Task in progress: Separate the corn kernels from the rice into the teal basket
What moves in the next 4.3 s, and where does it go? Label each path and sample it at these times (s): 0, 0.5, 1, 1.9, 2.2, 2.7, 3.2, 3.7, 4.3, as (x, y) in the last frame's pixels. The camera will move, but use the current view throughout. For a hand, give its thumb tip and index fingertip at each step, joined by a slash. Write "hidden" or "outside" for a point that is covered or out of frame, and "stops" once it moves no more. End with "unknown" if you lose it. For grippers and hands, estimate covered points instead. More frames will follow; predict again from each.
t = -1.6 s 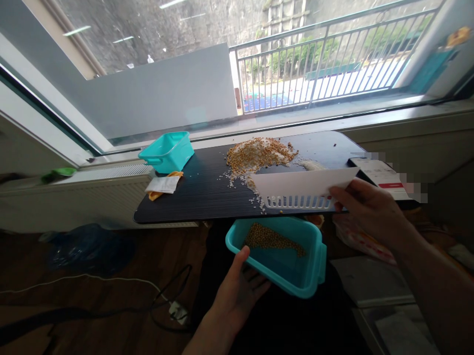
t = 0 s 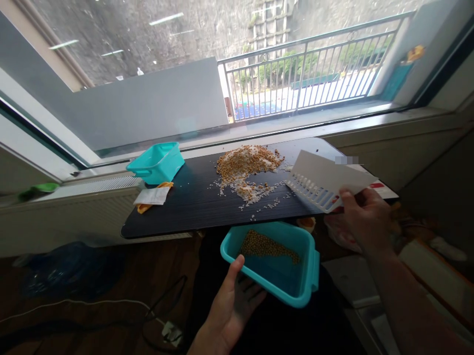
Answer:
white slotted plastic divider: (326, 181) (307, 185) (297, 167) (280, 180) (276, 184) (278, 182) (292, 192) (298, 194) (294, 195)
right hand: (338, 189)/(340, 194) (321, 191)/(323, 195) (311, 172)/(314, 176) (299, 182)/(300, 184) (296, 185)/(297, 187) (300, 185)/(301, 189) (315, 193)/(320, 199) (318, 196)/(322, 200) (316, 197)/(318, 199)

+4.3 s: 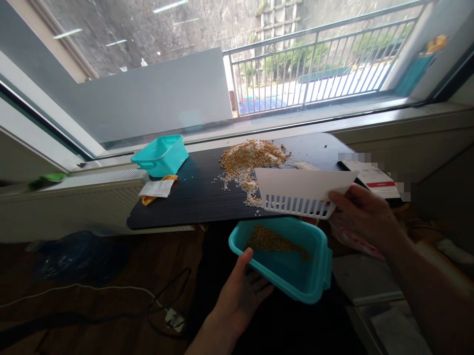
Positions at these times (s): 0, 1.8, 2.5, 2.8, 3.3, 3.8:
white slotted plastic divider: (301, 191) (297, 197) (304, 183) (293, 177) (285, 179) (281, 185)
right hand: (325, 194)/(327, 195) (321, 195)/(322, 196) (322, 186)/(323, 187) (311, 179)/(313, 180) (301, 177)/(300, 176) (301, 182)/(300, 181)

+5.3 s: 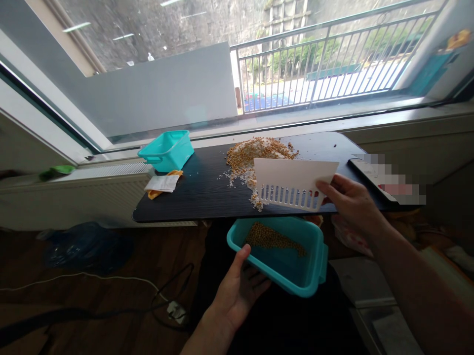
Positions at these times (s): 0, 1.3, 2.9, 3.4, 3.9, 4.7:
white slotted plastic divider: (292, 182) (284, 187) (307, 183) (301, 181) (305, 167) (335, 163)
right hand: (313, 181)/(311, 177) (305, 187)/(303, 186) (324, 188)/(325, 187) (320, 186)/(322, 190) (317, 176)/(321, 182) (345, 171)/(348, 179)

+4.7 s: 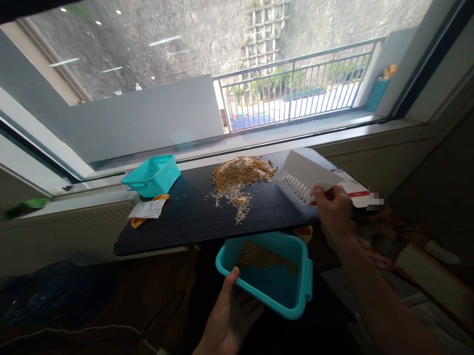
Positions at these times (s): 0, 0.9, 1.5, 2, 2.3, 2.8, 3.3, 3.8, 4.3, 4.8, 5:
white slotted plastic divider: (306, 177) (268, 182) (255, 186) (256, 184) (253, 186) (252, 188) (250, 190) (248, 192) (248, 191) (250, 187) (251, 186)
right hand: (315, 184)/(318, 191) (282, 187)/(282, 189) (270, 186)/(270, 189) (272, 185)/(271, 188) (270, 187)/(270, 189) (269, 188)/(268, 190) (267, 189)/(267, 192) (265, 191)/(264, 194) (267, 190)/(267, 193) stops

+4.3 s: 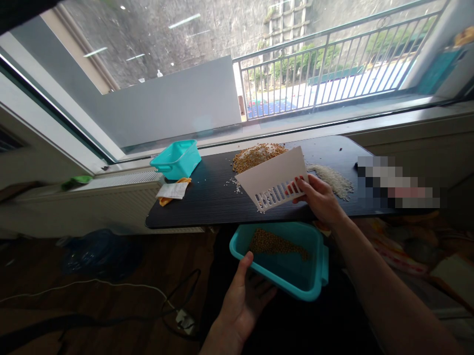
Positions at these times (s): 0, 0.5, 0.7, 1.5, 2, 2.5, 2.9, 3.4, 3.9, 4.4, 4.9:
white slotted plastic divider: (273, 178) (276, 174) (276, 173) (272, 178) (267, 183) (273, 174) (265, 178) (268, 178) (265, 184) (295, 159) (290, 162)
right hand: (296, 178)/(293, 182) (295, 176)/(293, 179) (295, 176)/(293, 178) (292, 179)/(290, 181) (289, 184)/(287, 187) (291, 178)/(290, 179) (284, 180)/(281, 181) (287, 179)/(285, 182) (286, 184)/(284, 186) (307, 162)/(308, 167) (301, 163)/(303, 169)

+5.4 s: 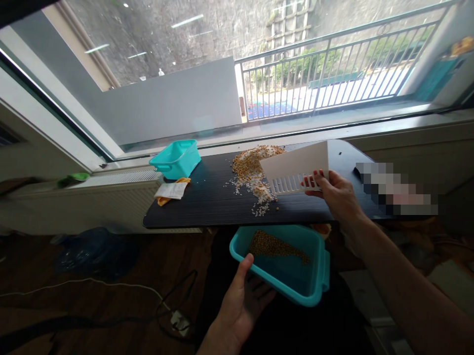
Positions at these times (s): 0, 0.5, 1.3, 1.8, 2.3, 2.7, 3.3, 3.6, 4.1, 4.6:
teal plastic basket with corn kernels: (280, 261) (285, 263) (283, 262) (273, 260) (268, 258) (273, 260) (277, 260) (277, 260) (282, 262) (283, 262)
white slotted plastic divider: (295, 169) (298, 194) (293, 174) (272, 182) (265, 185) (294, 170) (288, 172) (282, 175) (289, 179) (300, 193)
right hand: (311, 170)/(311, 176) (320, 195)/(317, 197) (310, 178)/(309, 181) (294, 186)/(292, 189) (286, 191)/(286, 194) (310, 177)/(308, 179) (305, 176)/(304, 179) (300, 177)/(300, 181) (307, 181)/(306, 184) (321, 200)/(319, 200)

